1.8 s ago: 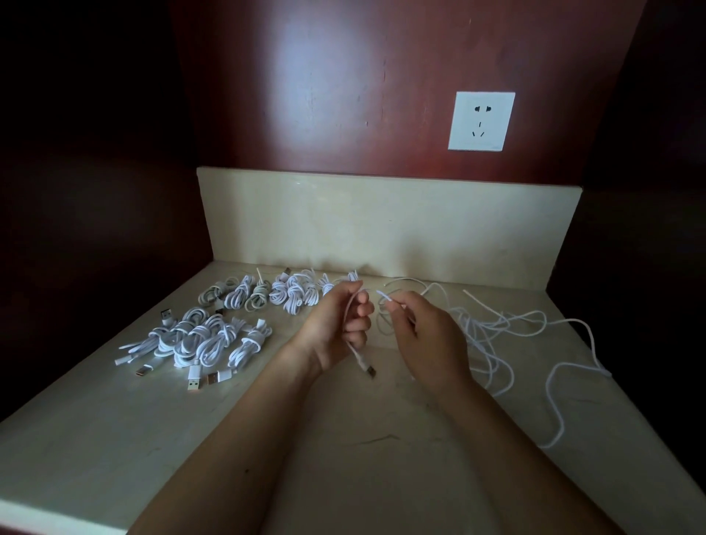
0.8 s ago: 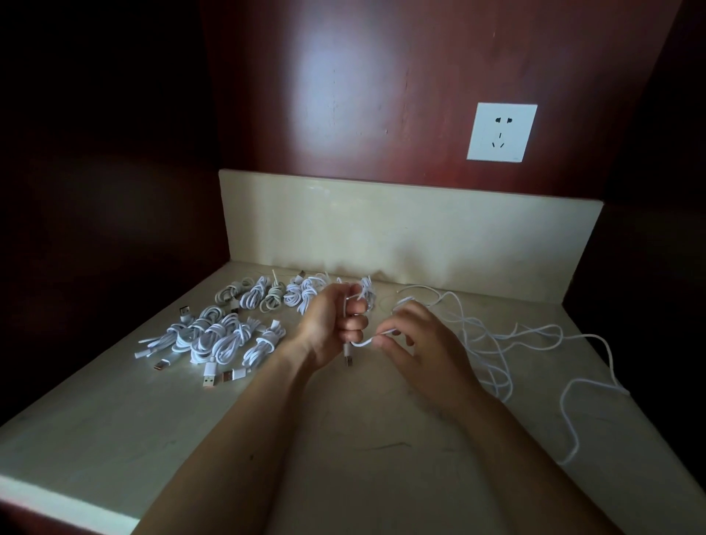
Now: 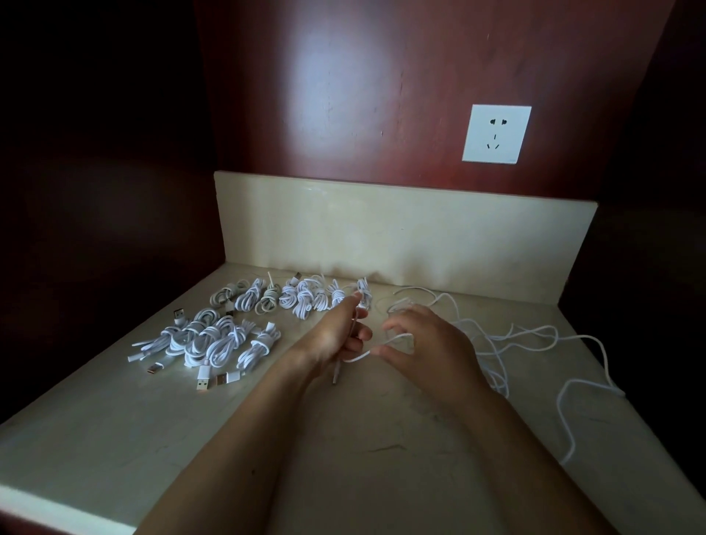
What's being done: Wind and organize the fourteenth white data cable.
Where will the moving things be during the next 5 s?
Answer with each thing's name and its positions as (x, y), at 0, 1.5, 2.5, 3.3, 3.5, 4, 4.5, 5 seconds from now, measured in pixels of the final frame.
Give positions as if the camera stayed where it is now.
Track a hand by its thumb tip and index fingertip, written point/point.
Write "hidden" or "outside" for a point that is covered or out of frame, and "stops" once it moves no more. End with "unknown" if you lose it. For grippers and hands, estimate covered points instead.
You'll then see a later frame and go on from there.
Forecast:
thick white USB data cable: (362, 353) (397, 310) (366, 328) (347, 347) (350, 339) (378, 341) (413, 328) (374, 297)
left hand: (357, 292)/(366, 315) (386, 296)/(398, 327) (323, 291)/(329, 295) (322, 287)/(322, 291) (329, 284)/(332, 291) (386, 324)/(390, 339) (413, 325)/(391, 349) (364, 288)/(395, 305)
right hand: (372, 350)/(381, 331) (406, 314)/(411, 321) (379, 333)/(403, 348) (359, 353)/(384, 371) (356, 342)/(367, 358) (389, 315)/(391, 319) (414, 313)/(419, 314) (403, 319)/(404, 319)

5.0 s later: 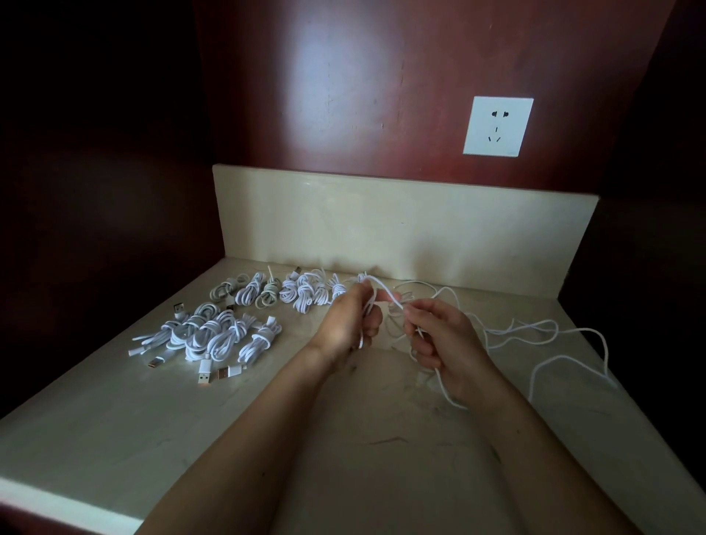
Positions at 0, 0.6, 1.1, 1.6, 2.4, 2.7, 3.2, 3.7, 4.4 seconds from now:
thick white USB data cable: (375, 291) (348, 312) (349, 335) (376, 335) (380, 293) (360, 302) (348, 334) (357, 341) (381, 335)
left hand: (365, 282)/(397, 299) (328, 268)/(347, 279) (311, 266)/(321, 285) (386, 288)/(394, 337) (365, 275)/(391, 288) (345, 271)/(374, 280) (327, 271)/(330, 285) (348, 276)/(364, 299) (399, 296)/(392, 346)
right hand: (404, 312)/(406, 312) (379, 343)/(380, 346) (369, 345)/(364, 344) (394, 317)/(407, 318) (406, 314)/(402, 326) (393, 330)/(374, 314) (371, 355)/(361, 353) (365, 350)/(365, 341) (404, 316)/(402, 314)

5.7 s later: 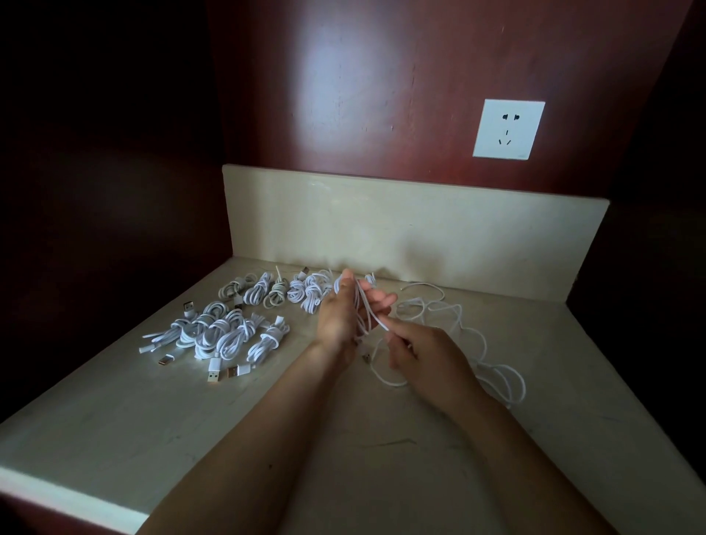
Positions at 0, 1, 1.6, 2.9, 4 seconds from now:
thick white USB data cable: (363, 309) (371, 338) (393, 331) (351, 315) (376, 342)
left hand: (347, 271)/(370, 287) (390, 290)/(388, 334) (410, 300)/(403, 338) (337, 261)/(351, 282) (406, 289)/(399, 350)
right hand: (390, 333)/(370, 309) (390, 321)/(404, 329) (416, 312)/(415, 310) (405, 341)/(402, 316) (412, 312)/(401, 306)

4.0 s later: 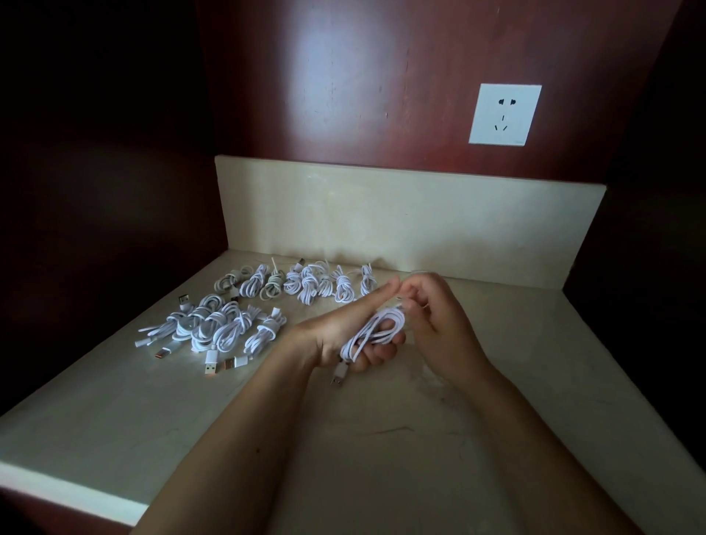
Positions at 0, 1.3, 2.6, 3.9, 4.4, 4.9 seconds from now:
thick white USB data cable: (373, 331) (369, 296) (399, 323) (385, 310) (381, 313) (376, 305)
left hand: (402, 277)/(396, 339) (365, 255)/(377, 291) (412, 342)/(426, 338) (378, 274)/(367, 304) (373, 279)/(355, 307) (363, 272)/(351, 299)
right hand: (408, 301)/(397, 295) (385, 317)/(378, 276) (397, 310)/(383, 296) (398, 298)/(396, 296) (406, 300)/(401, 307) (368, 313)/(368, 341)

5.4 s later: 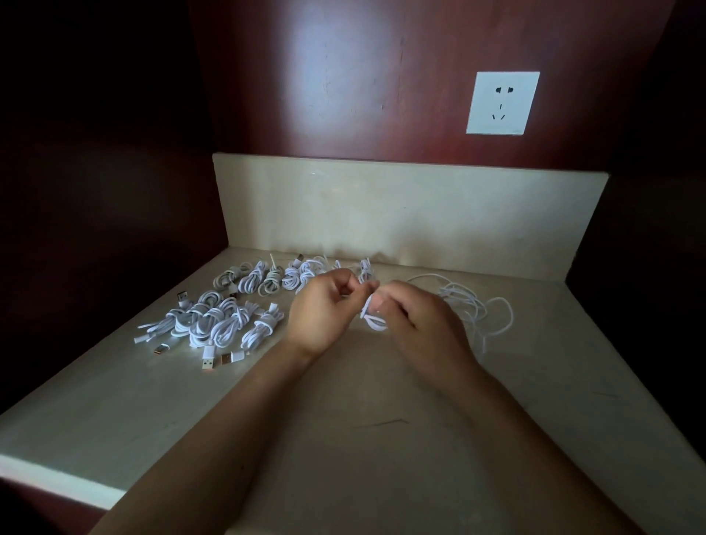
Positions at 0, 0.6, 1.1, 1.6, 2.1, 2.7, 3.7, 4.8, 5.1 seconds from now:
thick white USB data cable: (371, 313) (372, 297) (376, 323) (368, 297) (385, 327) (359, 288) (385, 292) (388, 291) (391, 295)
left hand: (374, 279)/(361, 303) (350, 256)/(351, 288) (371, 280)/(354, 309) (342, 254)/(348, 286) (382, 283)/(369, 306) (329, 254)/(343, 282) (381, 291)/(389, 283) (386, 297)/(391, 282) (389, 306)/(393, 289)
right hand: (381, 298)/(374, 309) (374, 310)/(368, 327) (386, 292)/(387, 313) (363, 322)/(362, 341) (394, 283)/(394, 301) (353, 301)/(360, 317) (405, 283)/(404, 298) (395, 291)/(405, 280) (396, 293)/(393, 285)

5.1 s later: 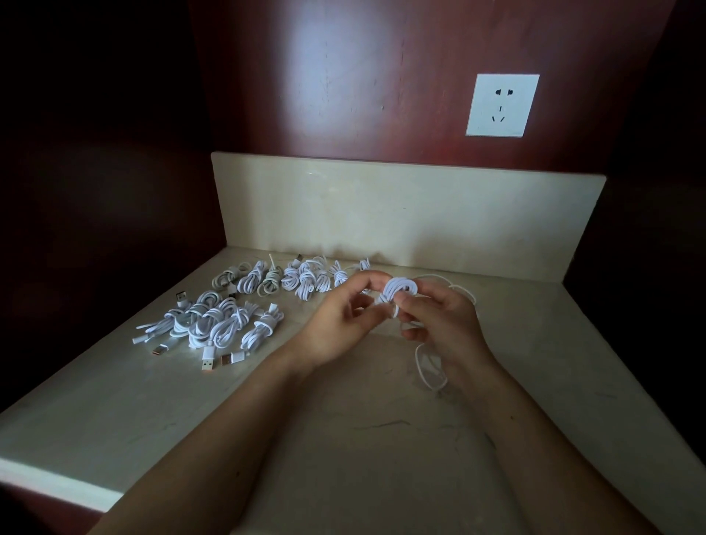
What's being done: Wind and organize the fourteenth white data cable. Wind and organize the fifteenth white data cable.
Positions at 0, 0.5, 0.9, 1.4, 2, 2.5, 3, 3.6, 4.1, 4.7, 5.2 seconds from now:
thick white USB data cable: (393, 296) (388, 301) (385, 291) (394, 294) (376, 303) (313, 314) (302, 324) (312, 327) stops
thin white data cable: (464, 295) (464, 295) (464, 295) (464, 295) (464, 295) (464, 295) (464, 295) (464, 295) (464, 295) (464, 295) (522, 305)
left hand: (390, 307)/(394, 290) (402, 315)/(397, 294) (387, 294)/(394, 282) (391, 290)/(401, 289) (386, 309)/(392, 293) (315, 319)/(316, 297) (304, 324)/(291, 315) (426, 346)/(408, 338) (435, 308)/(432, 294) (428, 292)/(450, 277) (419, 286)/(424, 268)
right hand: (397, 294)/(394, 285) (393, 298)/(388, 294) (410, 291)/(391, 287) (400, 293)/(395, 302) (387, 299)/(386, 296) (318, 302)/(318, 300) (307, 321)/(299, 314) (426, 322)/(412, 321) (479, 314)/(483, 288) (477, 313)/(475, 322) (476, 313)/(479, 327)

